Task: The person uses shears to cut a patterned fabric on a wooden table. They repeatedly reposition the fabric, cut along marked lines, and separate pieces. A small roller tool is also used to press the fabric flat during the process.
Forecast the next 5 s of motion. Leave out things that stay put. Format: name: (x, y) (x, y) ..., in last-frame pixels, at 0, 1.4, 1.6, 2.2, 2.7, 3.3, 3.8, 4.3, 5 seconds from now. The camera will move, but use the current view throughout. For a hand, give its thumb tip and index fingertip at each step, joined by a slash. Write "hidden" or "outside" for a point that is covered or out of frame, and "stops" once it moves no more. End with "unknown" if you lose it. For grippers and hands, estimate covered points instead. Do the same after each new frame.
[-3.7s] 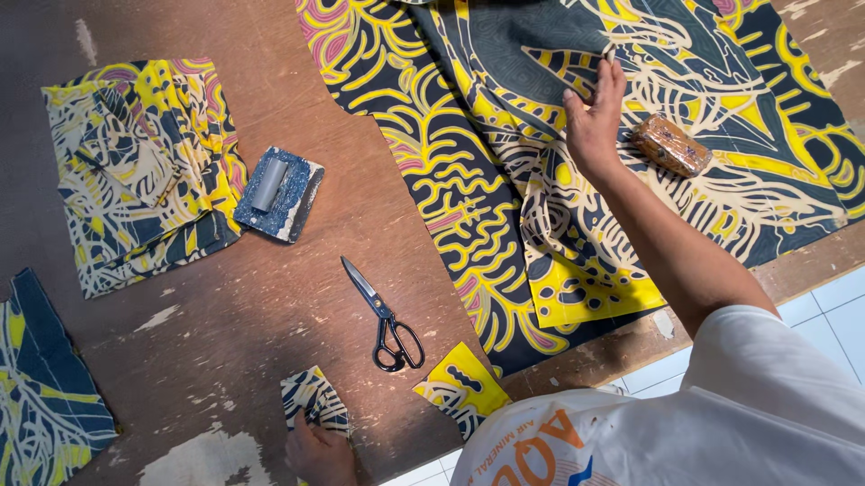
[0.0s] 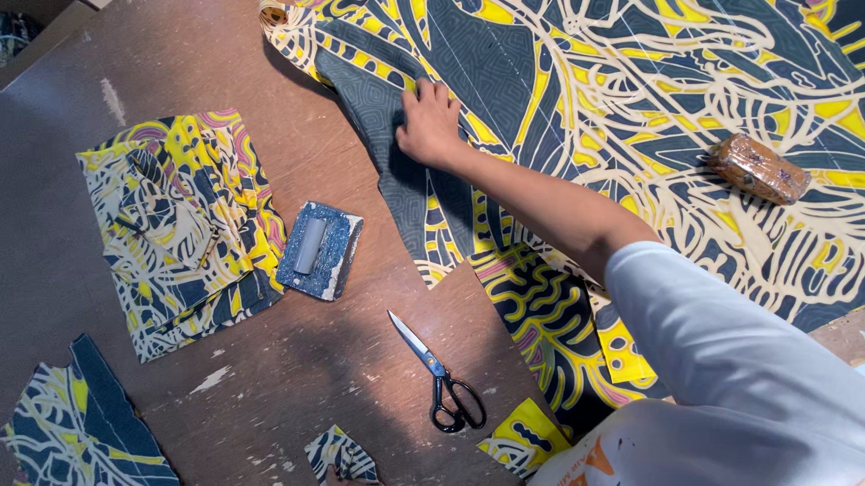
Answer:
black-handled shears: (438, 374) (438, 374) (438, 374) (438, 374) (438, 374) (438, 374) (438, 374) (438, 374) (388, 396)
large patterned fabric sheet: (649, 149) (649, 294) (662, 316) outside outside outside outside stops
yellow and navy fabric scrap: (524, 440) (524, 440) (524, 440) (524, 440) (524, 440) (524, 440) outside outside outside
left hand: (339, 469)/(325, 453) outside outside unknown
right hand: (402, 128)/(406, 100) outside outside unknown

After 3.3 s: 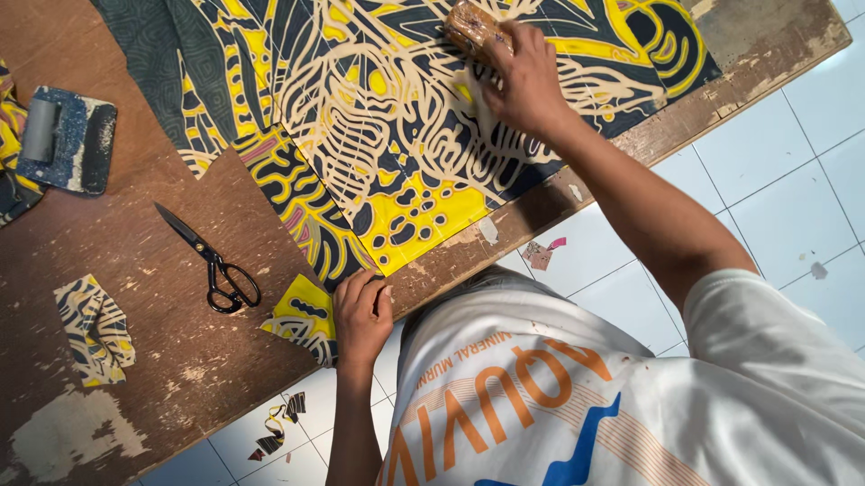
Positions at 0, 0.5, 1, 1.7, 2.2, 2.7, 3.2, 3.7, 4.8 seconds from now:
black-handled shears: (211, 257) (211, 257) (211, 257) (241, 256) (355, 259) (473, 322) (446, 299) (445, 307) (416, 263)
brown wrapped brick weight: (476, 32) (480, 16) outside (453, 38) stops
large patterned fabric sheet: (432, 101) (451, 98) stops
yellow and navy fabric scrap: (304, 319) (325, 306) (307, 326) (228, 352) stops
left hand: (387, 289)/(383, 284) (316, 314)/(281, 304) (244, 329)/(244, 333) (217, 251)/(188, 247) (319, 271)/(321, 255) (364, 267)/(363, 259) (383, 266)/(383, 256) (382, 270)/(387, 260) (386, 271)/(390, 261)
right hand: (485, 90)/(487, 50) (463, 50)/outside (394, 16)/outside (340, 285)/(338, 266) (365, 290)/(351, 293) (449, 341)/(463, 347) (425, 323)/(442, 327) (420, 324)/(436, 334) (394, 273)/(405, 282)

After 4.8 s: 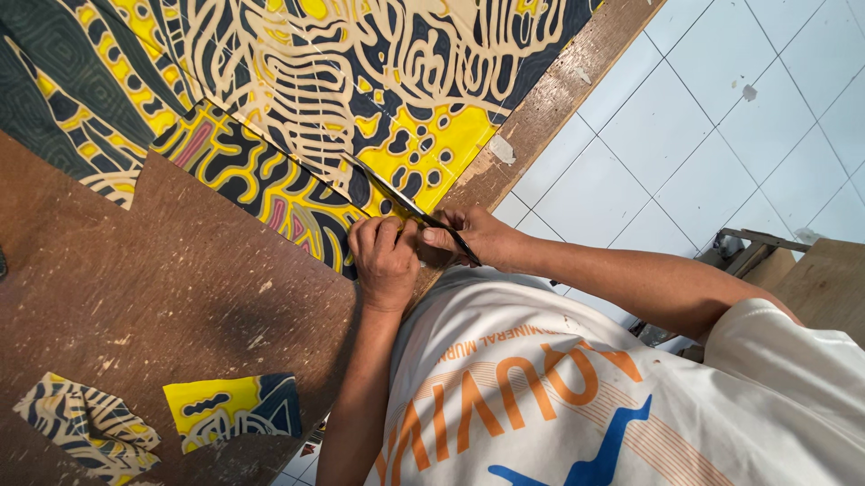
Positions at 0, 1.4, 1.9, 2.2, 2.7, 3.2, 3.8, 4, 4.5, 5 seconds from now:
black-handled shears: (414, 211) (329, 112) (305, 75) (280, 46) (232, 3) outside outside outside outside outside
left hand: (408, 236)/(411, 220) (400, 198)/(399, 189) (380, 156)/(369, 126) (372, 142)/(363, 121) (367, 133)/(356, 109) (359, 115)/(349, 80) (336, 85)/(326, 51) (331, 80)/(320, 45) (328, 77)/(309, 29) (323, 69)/(303, 22)
right hand: (427, 235)/(439, 242) (339, 135)/(369, 158) (318, 98)/(350, 127) (294, 75)/(333, 106) (246, 27)/(283, 64) outside/(238, 13) outside outside outside outside

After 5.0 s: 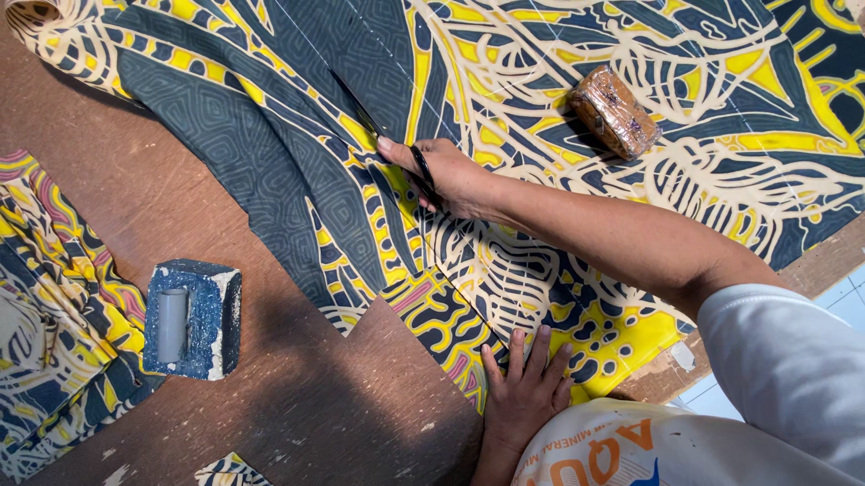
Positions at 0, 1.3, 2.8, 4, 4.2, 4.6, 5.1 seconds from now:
black-handled shears: (383, 136) (331, 60) outside (680, 238) (708, 241) stops
teal patterned fabric strip: hidden hidden hidden (483, 342) (533, 392) (553, 432) (563, 458)
black, yellow and pink fabric strip: hidden hidden hidden (522, 423) (564, 454) outside outside
left hand: (568, 379)/(565, 343) (558, 358)/(549, 323) (555, 347)/(547, 312) outside/(643, 472) outside outside outside
right hand: (382, 143)/(405, 176) (305, 47)/(343, 85) outside/(270, 10) (776, 382)/(794, 367) (748, 473)/(753, 454) outside outside

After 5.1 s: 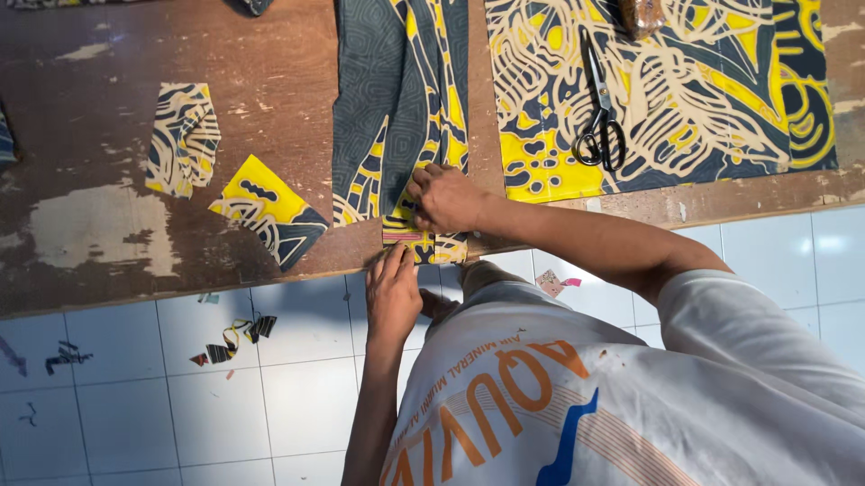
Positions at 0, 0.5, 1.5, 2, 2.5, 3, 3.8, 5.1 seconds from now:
black-handled shears: (600, 105) (600, 105) (609, 80) (614, 81) (565, 211) (521, 219) (582, 143) (594, 129)
teal patterned fabric strip: (403, 115) (418, 64) (427, 45) (416, 123) (421, 141) (421, 129) (418, 101) outside
black, yellow and pink fabric strip: (409, 243) (415, 206) (411, 215) (411, 215) (411, 215) (411, 215) (411, 215) (429, 131)
left hand: (416, 271)/(411, 253) (430, 240)/(426, 235) (449, 172)/(452, 168) (441, 246)/(440, 248) (441, 254)/(444, 258) (450, 245)/(453, 247) (441, 241)/(432, 238) (458, 131)/(443, 109)
right hand: (423, 222)/(420, 198) (427, 130)/(423, 124) (594, 36)/(603, 35) (612, 117)/(624, 95) (589, 207)/(589, 215) (531, 213)/(537, 211) (598, 149)/(599, 134) outside

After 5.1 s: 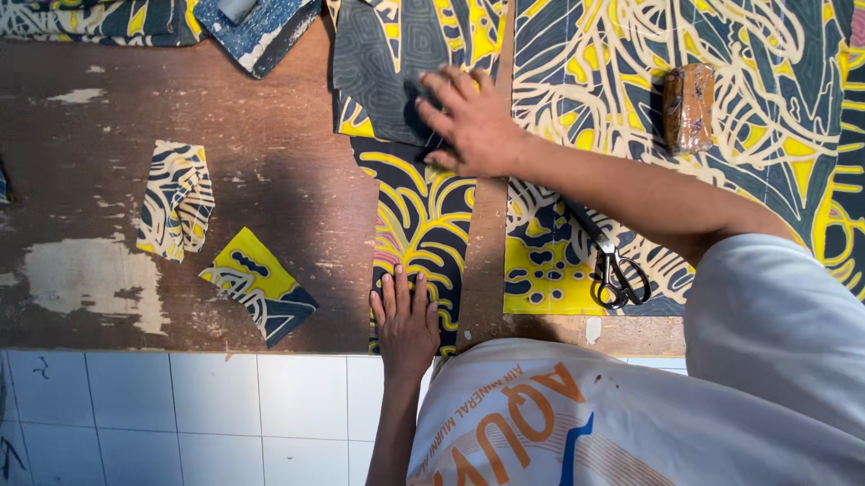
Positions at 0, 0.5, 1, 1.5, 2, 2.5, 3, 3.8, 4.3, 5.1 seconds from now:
black-handled shears: (604, 250) (604, 250) (604, 250) (604, 250) (604, 250) (604, 250) (604, 250) (604, 250) (544, 267) (591, 269)
yellow and navy fabric scrap: (258, 285) (258, 285) (258, 285) (240, 287) (157, 382) (148, 420) (162, 425) (209, 348) (249, 323) (236, 344)
teal patterned fabric strip: (412, 70) outside (249, 104) (115, 195) (7, 267) (40, 265) stops
black, yellow and pink fabric strip: (419, 236) (443, 169) (443, 169) (443, 169) (443, 169) (381, 184) (368, 191) (353, 224) (364, 235) (364, 235)
left hand: (435, 304)/(422, 274) (378, 310)/(367, 285) (127, 269)/(81, 248) (149, 336)/(124, 291) (80, 425)/(75, 416) (100, 439)/(101, 437) (124, 442)/(124, 437) (186, 350)/(188, 342) (236, 329)/(231, 319) (322, 279)/(309, 260)
right hand: (441, 145)/(432, 95) outside unknown

